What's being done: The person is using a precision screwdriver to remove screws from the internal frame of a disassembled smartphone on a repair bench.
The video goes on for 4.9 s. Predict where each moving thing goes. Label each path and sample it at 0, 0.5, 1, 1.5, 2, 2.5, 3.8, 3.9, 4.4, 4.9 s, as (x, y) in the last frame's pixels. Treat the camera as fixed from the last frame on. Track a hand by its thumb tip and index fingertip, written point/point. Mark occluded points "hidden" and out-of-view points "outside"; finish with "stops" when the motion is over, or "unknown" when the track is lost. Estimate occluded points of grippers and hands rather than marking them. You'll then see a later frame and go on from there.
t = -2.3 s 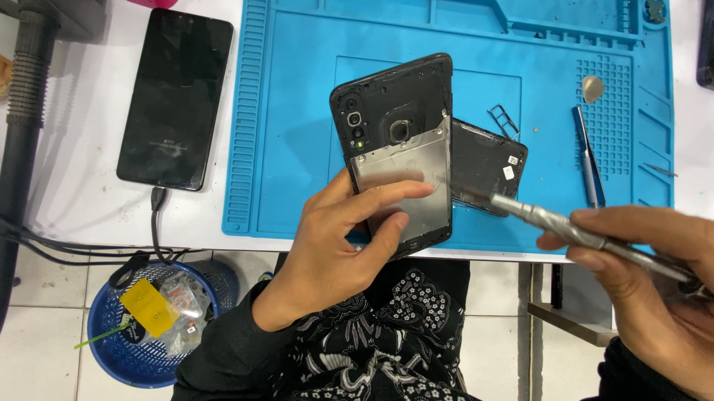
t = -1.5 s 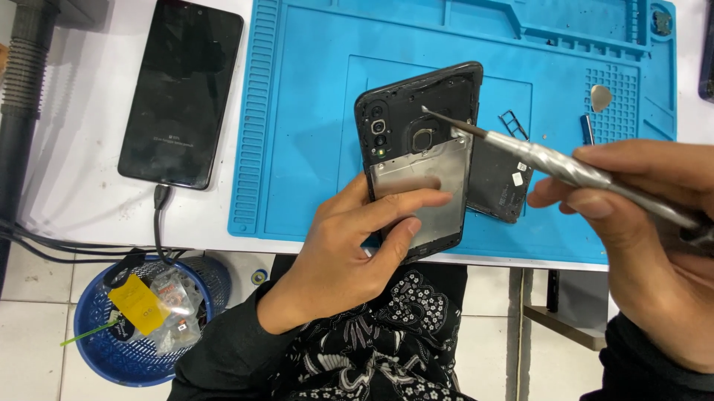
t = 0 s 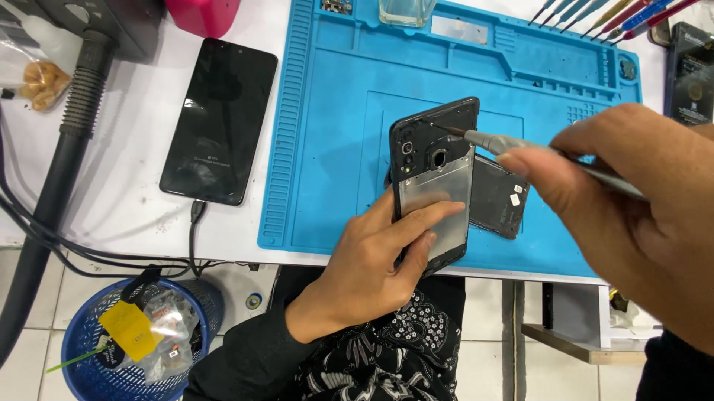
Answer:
black smartphone with exposed silver plate: (433, 185) (433, 186) (430, 191) (432, 190) (431, 189) (430, 189) (415, 177) (418, 179) (411, 178) (409, 179)
silver precision screwdriver: hidden hidden (535, 153) (540, 147) (534, 148) (532, 142) (515, 234) (518, 238) (539, 234) (537, 241)
left hand: (429, 234)/(458, 205) (429, 233)/(457, 206) (430, 236)/(458, 206) (430, 236)/(461, 206) (430, 235)/(462, 205) (429, 236)/(462, 204) (440, 236)/(433, 242) (442, 235)/(432, 241) (437, 234)/(434, 229) (433, 233)/(432, 228)

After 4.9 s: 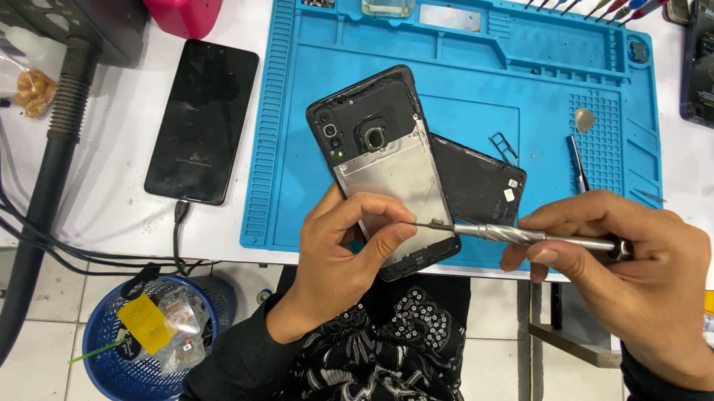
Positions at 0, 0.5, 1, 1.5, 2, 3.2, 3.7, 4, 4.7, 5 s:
black smartphone with exposed silver plate: (385, 173) (409, 195) (418, 203) (419, 207) (422, 210) (422, 212) (422, 211) (400, 193) (403, 189) (400, 185)
silver precision screwdriver: (522, 236) (571, 199) (557, 176) (574, 191) (553, 178) (546, 187) (584, 188) (563, 211) (506, 233) (520, 236)
left hand: (410, 228)/(410, 223) (409, 230)/(433, 207) (410, 234)/(435, 218) (410, 239)/(438, 224) (411, 241)/(440, 226) (412, 246)/(441, 227) (411, 241)/(439, 223) (417, 233)/(424, 208) (420, 230)/(418, 232) (415, 225)/(412, 233)
right hand: (527, 239)/(528, 228) (617, 232)/(595, 207) (589, 204)/(573, 180) (530, 234)/(577, 164) (565, 199)/(600, 213) (531, 230)/(547, 177) (579, 213)/(576, 178) (562, 226)/(561, 206) (525, 244)/(504, 241) (546, 246)/(527, 240)

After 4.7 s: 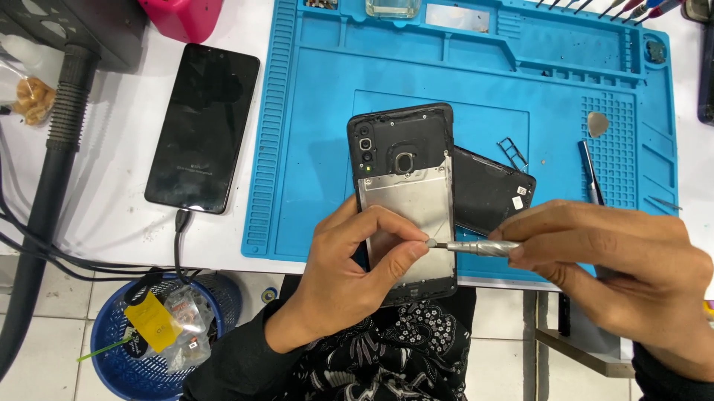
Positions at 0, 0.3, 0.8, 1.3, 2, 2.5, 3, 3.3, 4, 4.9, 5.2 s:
black smartphone with exposed silver plate: (405, 202) (402, 198) (399, 198) (398, 198) (406, 212) (419, 220) (415, 224) (411, 227) (428, 202) (351, 176) (351, 175)
silver precision screwdriver: (513, 250) (528, 252) (529, 253) (525, 260) (523, 292) (541, 305) (543, 312) (548, 313) (686, 245) (590, 193) (577, 201)
left hand: (422, 244)/(420, 246) (417, 240)/(414, 247) (418, 245)/(412, 249) (416, 242)/(411, 244) (419, 264)/(417, 257) (433, 275)/(433, 270) (434, 282)/(436, 274) (434, 280)/(436, 273) (453, 288)/(452, 223) (366, 199)/(366, 179) (369, 202)/(364, 182)
right hand: (533, 261)/(511, 257) (555, 263)/(535, 256) (557, 268)/(540, 259) (540, 276)/(536, 254) (530, 308)/(541, 274) (556, 315)/(563, 287) (552, 317)/(559, 289) (557, 317)/(562, 289) (712, 268)/(709, 242) (621, 217)/(590, 204) (613, 231)/(578, 219)

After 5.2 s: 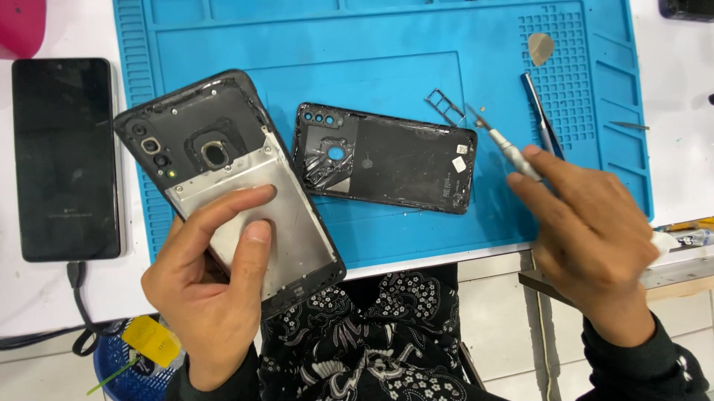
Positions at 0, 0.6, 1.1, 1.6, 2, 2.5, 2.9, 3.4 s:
black smartphone with exposed silver plate: (232, 192) (350, 215) (342, 222) (324, 213) (328, 213) (380, 239) (389, 250) (400, 253)
silver precision screwdriver: (515, 157) (468, 271) (461, 282) (471, 278) (484, 294) (493, 260) (484, 255) (532, 257)
left hand: (261, 219)/(255, 194) (390, 288)/(384, 247) (361, 284)/(364, 278) (350, 267)/(358, 263) (357, 270)/(364, 267) (377, 284)/(409, 246) (379, 294)/(415, 260) (390, 302)/(422, 263)
right hand: (560, 185)/(518, 180) (505, 290)/(491, 261) (486, 294)/(470, 273) (504, 296)/(493, 272) (506, 309)/(493, 267) (553, 307)/(521, 280) (540, 298)/(511, 268) (540, 297)/(553, 248)

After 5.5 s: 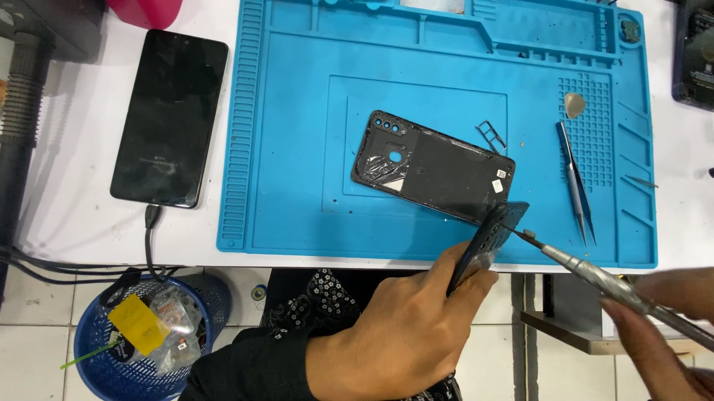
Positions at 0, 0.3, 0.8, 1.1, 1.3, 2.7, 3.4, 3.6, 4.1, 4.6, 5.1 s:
black smartphone with exposed silver plate: (484, 247) (483, 249) (482, 252) (412, 212) (354, 167) (356, 176) (339, 173) (341, 172) (342, 174) (353, 179) (353, 179)
silver precision screwdriver: (611, 285) (614, 291) (593, 288) (610, 180) (560, 160) (441, 233) (456, 241) (456, 239) (462, 236) (496, 168) (482, 162)
left hand: (459, 311)/(492, 272) (459, 314)/(493, 275) (461, 313)/(492, 273) (420, 255)/(443, 219) (375, 199)/(381, 165) (382, 223)/(384, 208) (361, 210)/(361, 219) (362, 209)/(361, 220) (368, 222)/(374, 194) (358, 217)/(382, 187) (358, 215)/(382, 187)
right hand: (576, 337)/(641, 246) (577, 345)/(623, 248) (576, 319)/(610, 271) (609, 198)/(628, 175) (569, 171)/(572, 167) (442, 248)/(427, 219) (454, 257)/(441, 222) (452, 256)/(441, 222) (469, 251)/(469, 220) (552, 206)/(523, 180) (546, 192)/(490, 176)

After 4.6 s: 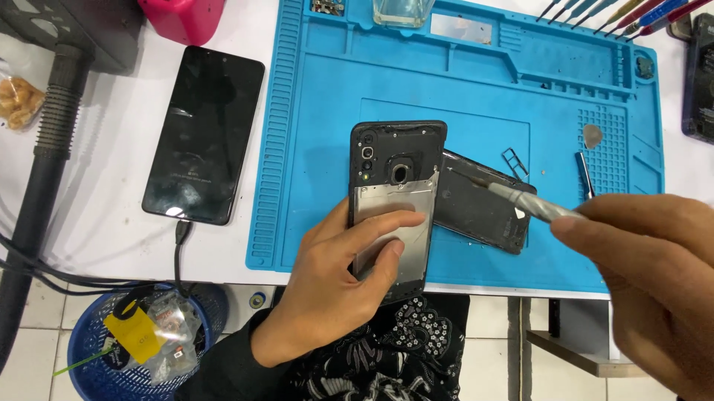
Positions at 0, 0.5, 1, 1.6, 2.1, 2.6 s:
silver precision screwdriver: (535, 205) (522, 199) (534, 203) (528, 203) (526, 203) (546, 201)
right hand: (590, 245)/(566, 220) (586, 232)/(532, 214) (524, 250)/(536, 169) (506, 258)/(543, 175) (497, 260)/(513, 162) (539, 228)/(566, 187)

